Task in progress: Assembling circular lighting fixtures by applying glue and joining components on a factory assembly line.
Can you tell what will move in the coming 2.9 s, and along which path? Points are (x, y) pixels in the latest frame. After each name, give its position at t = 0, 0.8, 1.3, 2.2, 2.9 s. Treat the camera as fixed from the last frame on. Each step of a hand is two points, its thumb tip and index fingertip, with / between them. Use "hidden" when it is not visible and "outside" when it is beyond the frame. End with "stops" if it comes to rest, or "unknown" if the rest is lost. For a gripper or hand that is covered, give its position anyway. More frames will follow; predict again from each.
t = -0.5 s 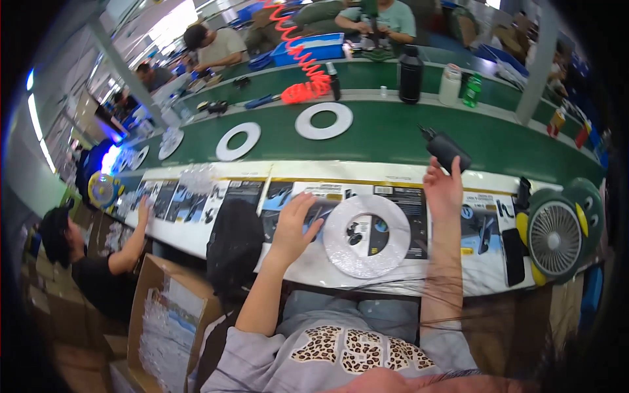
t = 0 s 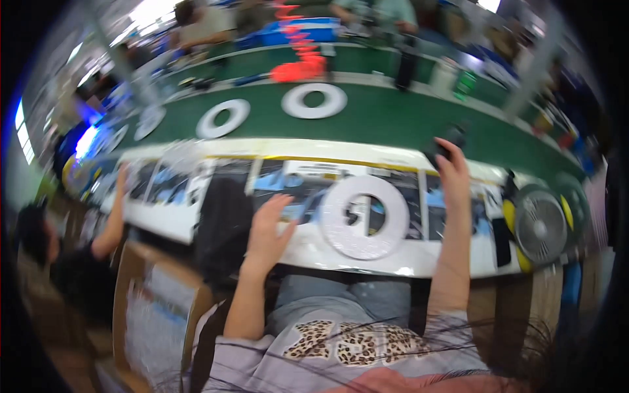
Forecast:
black glue bottle: (447, 147) (470, 228) (470, 228) (470, 228) (442, 220)
left hand: (291, 222)/(288, 200) (286, 219)/(286, 201) (278, 212)/(278, 204) (268, 213)/(271, 210) (269, 217)/(271, 214)
right hand: (435, 160)/(437, 139) (453, 237)/(453, 228) (464, 264)/(466, 258) (462, 241)/(459, 250) (423, 211)/(409, 201)

